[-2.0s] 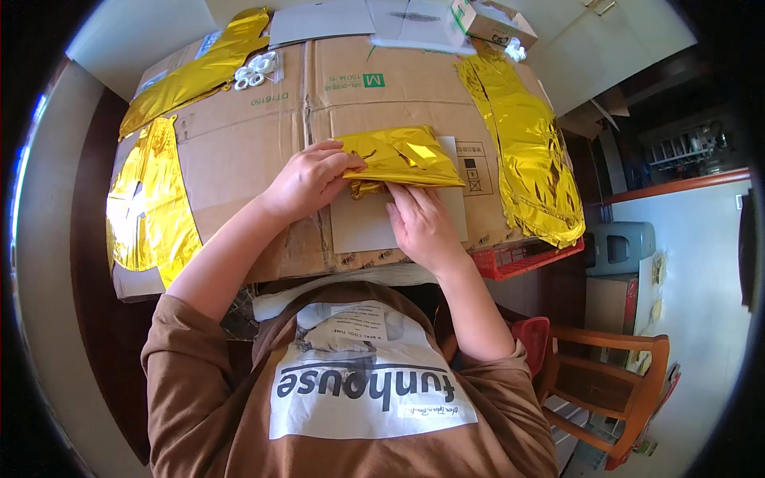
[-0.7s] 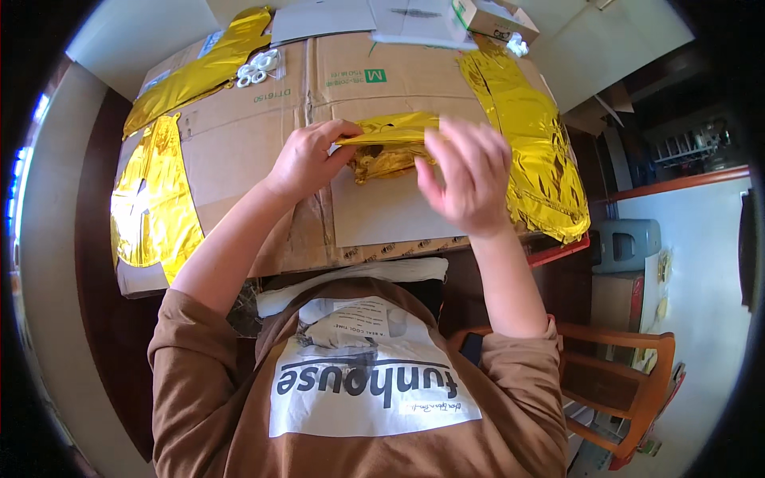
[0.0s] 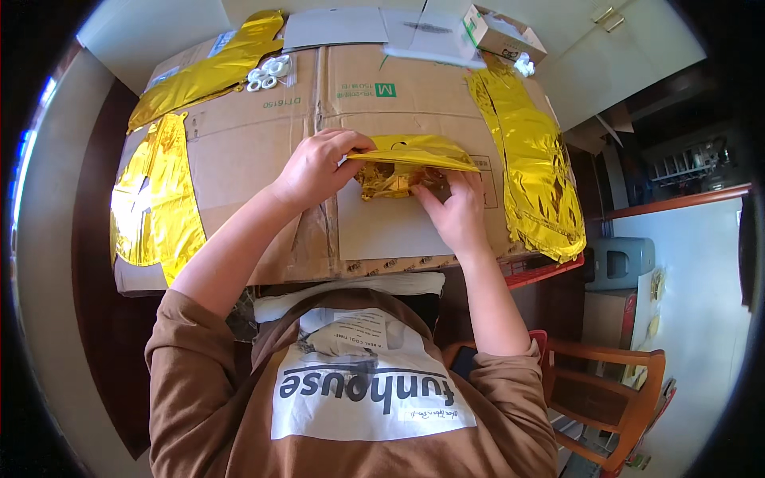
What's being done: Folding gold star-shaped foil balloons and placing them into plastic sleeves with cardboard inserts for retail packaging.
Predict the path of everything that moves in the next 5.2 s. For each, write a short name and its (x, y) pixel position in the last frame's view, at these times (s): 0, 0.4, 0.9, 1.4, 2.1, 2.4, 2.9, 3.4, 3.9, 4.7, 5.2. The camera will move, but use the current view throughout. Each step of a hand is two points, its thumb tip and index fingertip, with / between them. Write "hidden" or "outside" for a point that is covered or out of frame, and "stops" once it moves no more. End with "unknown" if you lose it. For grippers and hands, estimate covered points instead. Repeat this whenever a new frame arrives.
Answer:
folded gold foil balloon: (410, 163) (407, 170) (408, 170) (409, 169) (409, 164) (413, 175) (404, 185) (400, 194) (401, 204) (392, 212) (394, 206)
left hand: (357, 160)/(367, 146) (357, 163)/(368, 148) (359, 159)/(368, 146) (359, 158)/(368, 144) (361, 159)/(369, 145) (362, 177)/(376, 166) (364, 200)/(376, 194) (350, 198)/(359, 161) (369, 172)/(366, 148) (368, 164)/(368, 139) (366, 160)/(367, 140)
right hand: (418, 186)/(432, 164) (423, 202)/(433, 200) (416, 199)/(423, 197) (429, 182)/(453, 171) (386, 198)/(394, 178) (395, 214)/(406, 185) (439, 184)/(443, 155) (429, 181)/(432, 149) (429, 175)/(429, 154) (423, 196)/(429, 168) (454, 175)/(445, 165)

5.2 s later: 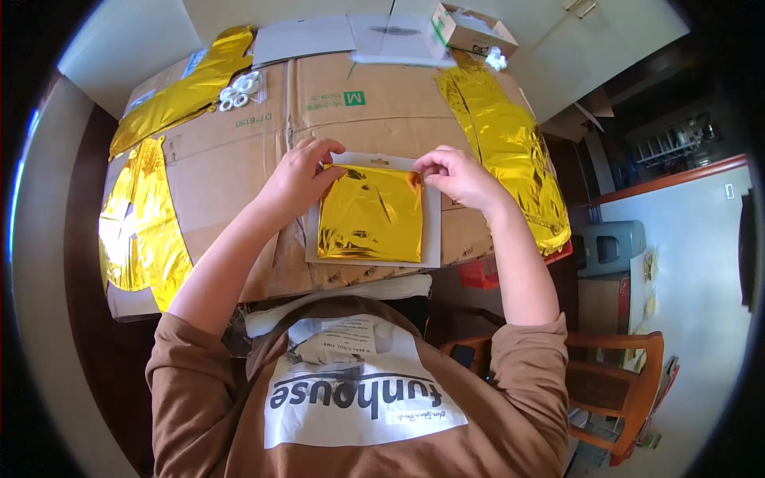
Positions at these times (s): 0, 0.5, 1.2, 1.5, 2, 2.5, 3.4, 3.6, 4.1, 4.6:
folded gold foil balloon: (372, 214) (371, 216) (374, 211) (372, 214) (369, 214) (372, 217) (374, 219) (377, 219) (377, 219) (378, 230)
right hand: (430, 177)/(420, 167) (427, 177)/(415, 169) (420, 175)/(421, 180) (424, 177)/(420, 181) (437, 185)/(418, 178) (429, 186)/(418, 182) (430, 189)/(420, 190) (439, 189)/(423, 194) (431, 191)/(424, 204) (432, 204)/(425, 217)

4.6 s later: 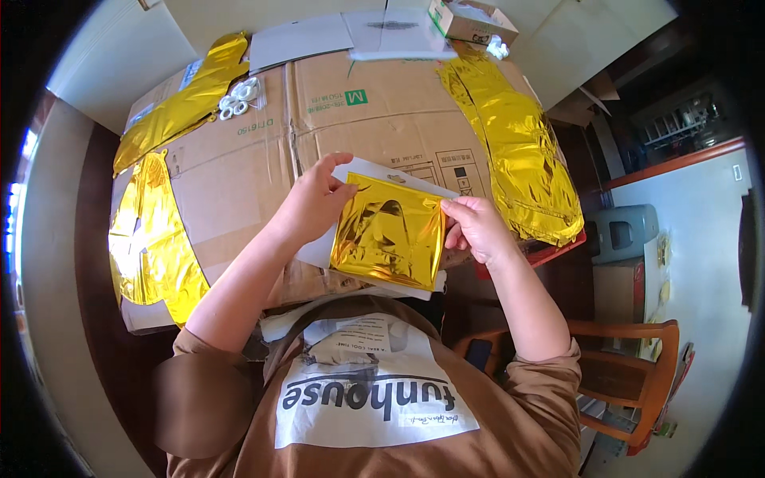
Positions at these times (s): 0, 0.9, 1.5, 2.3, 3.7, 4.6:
folded gold foil balloon: (388, 231) (374, 231) (372, 232) (380, 231) (367, 221) (370, 223)
left hand: (352, 187)/(348, 158) (340, 195)/(351, 164) (344, 197)/(353, 167) (372, 235)/(372, 182) (321, 182)/(326, 159) (323, 187)/(325, 166)
right hand: (442, 201)/(435, 215) (428, 211)/(441, 219) (375, 254)/(412, 201) (452, 238)/(472, 192) (386, 237)/(408, 182) unknown

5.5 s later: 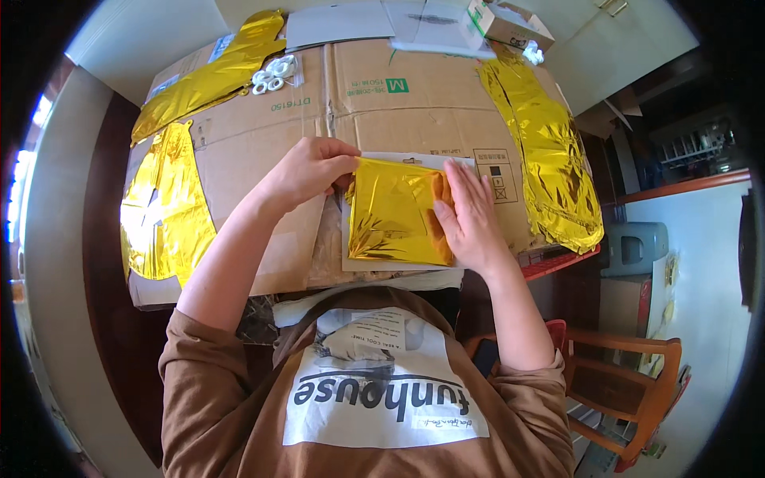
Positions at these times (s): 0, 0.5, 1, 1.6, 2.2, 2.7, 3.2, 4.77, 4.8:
folded gold foil balloon: (400, 213) (400, 218) (408, 211) (420, 220) (411, 247) (418, 225) (419, 216) (420, 229) (418, 227)
white cardboard insert with hang hole: (409, 213) (419, 210) (417, 211) (400, 215) (403, 222) (407, 220) (409, 215) (427, 228) (425, 226)
left hand: (357, 166)/(359, 162) (365, 188)/(361, 177) (370, 175)/(367, 168) (358, 173)/(373, 174) (360, 215)/(367, 202) (376, 187)/(369, 191) (381, 173)/(376, 183) (390, 212)/(392, 176) (397, 218)/(404, 179)
right hand: (434, 206)/(449, 163) (448, 200)/(445, 166) (451, 178)/(436, 173) (463, 189)/(451, 187) (460, 214)/(448, 214) (461, 201)/(456, 212) (463, 194)/(463, 209) (463, 201)/(465, 177) (463, 201)/(465, 177)

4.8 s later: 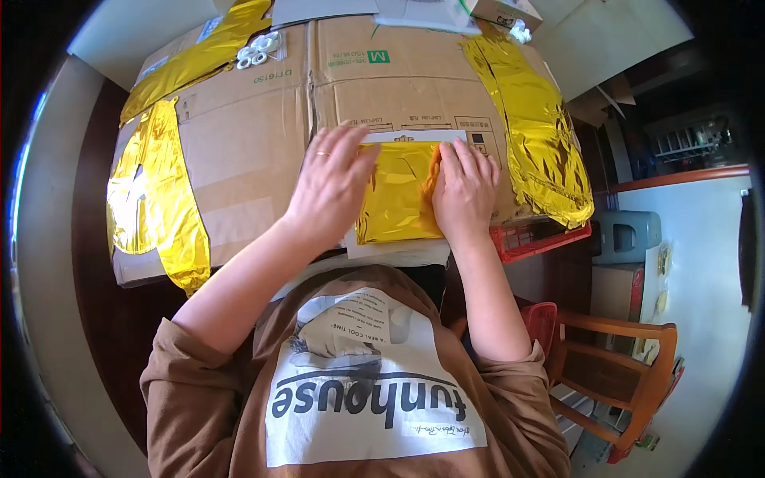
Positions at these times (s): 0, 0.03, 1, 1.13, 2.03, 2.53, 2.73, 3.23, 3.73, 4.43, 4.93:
folded gold foil balloon: (398, 192) (398, 193) (399, 188) (399, 188) (399, 188) (408, 183) (406, 185) (414, 190) (411, 196) (412, 183) (401, 182)
white cardboard insert with hang hole: (406, 194) (406, 194) (405, 190) (405, 190) (405, 190) (405, 190) (405, 190) (410, 188) (409, 185) (406, 176) (400, 177)
right hand: (445, 169)/(447, 144) (445, 169)/(447, 144) (416, 188)/(434, 141) (414, 187)/(434, 143) (454, 237)/(452, 209) (452, 233)/(449, 215) (452, 232)/(449, 213) (464, 230)/(453, 241) (455, 234)/(447, 244) (460, 209)/(453, 209) (457, 204)/(451, 204)

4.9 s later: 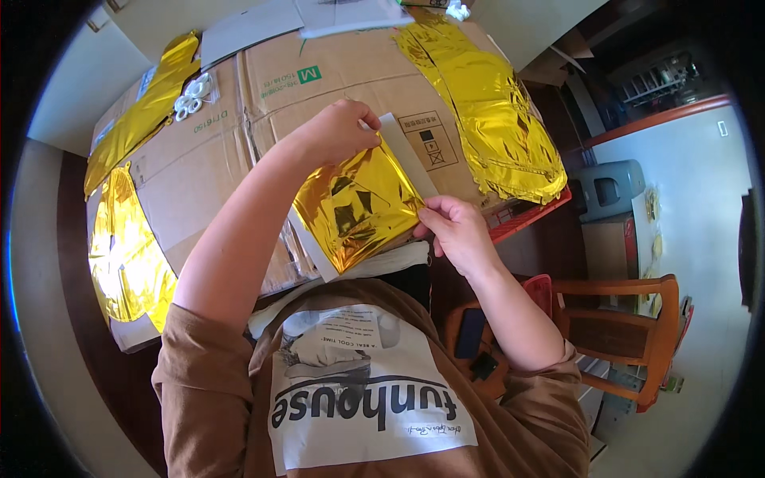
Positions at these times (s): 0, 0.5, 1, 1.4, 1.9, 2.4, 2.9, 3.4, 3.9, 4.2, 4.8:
folded gold foil balloon: (356, 201) (358, 196) (357, 197) (353, 196) (349, 197) (347, 198) (356, 194) (357, 193) (340, 199) (339, 200) (347, 202)
left hand: (373, 140)/(370, 128) (376, 132)/(376, 115) (363, 158)/(354, 120) (371, 202)/(340, 149) (370, 204)/(336, 146) (372, 204)/(337, 148) (366, 203)/(337, 144) (363, 206)/(336, 146) (284, 226)/(271, 171) (292, 214)/(293, 169) (294, 205)/(301, 171)
right hand: (419, 208)/(414, 208) (419, 207)/(420, 197) (415, 214)/(419, 196) (382, 189)/(378, 149) (371, 186)/(372, 135) (363, 191)/(361, 131) (394, 126)/(385, 122) (368, 146)/(356, 119) (359, 202)/(350, 142) (355, 207)/(338, 150) (357, 207)/(338, 148)

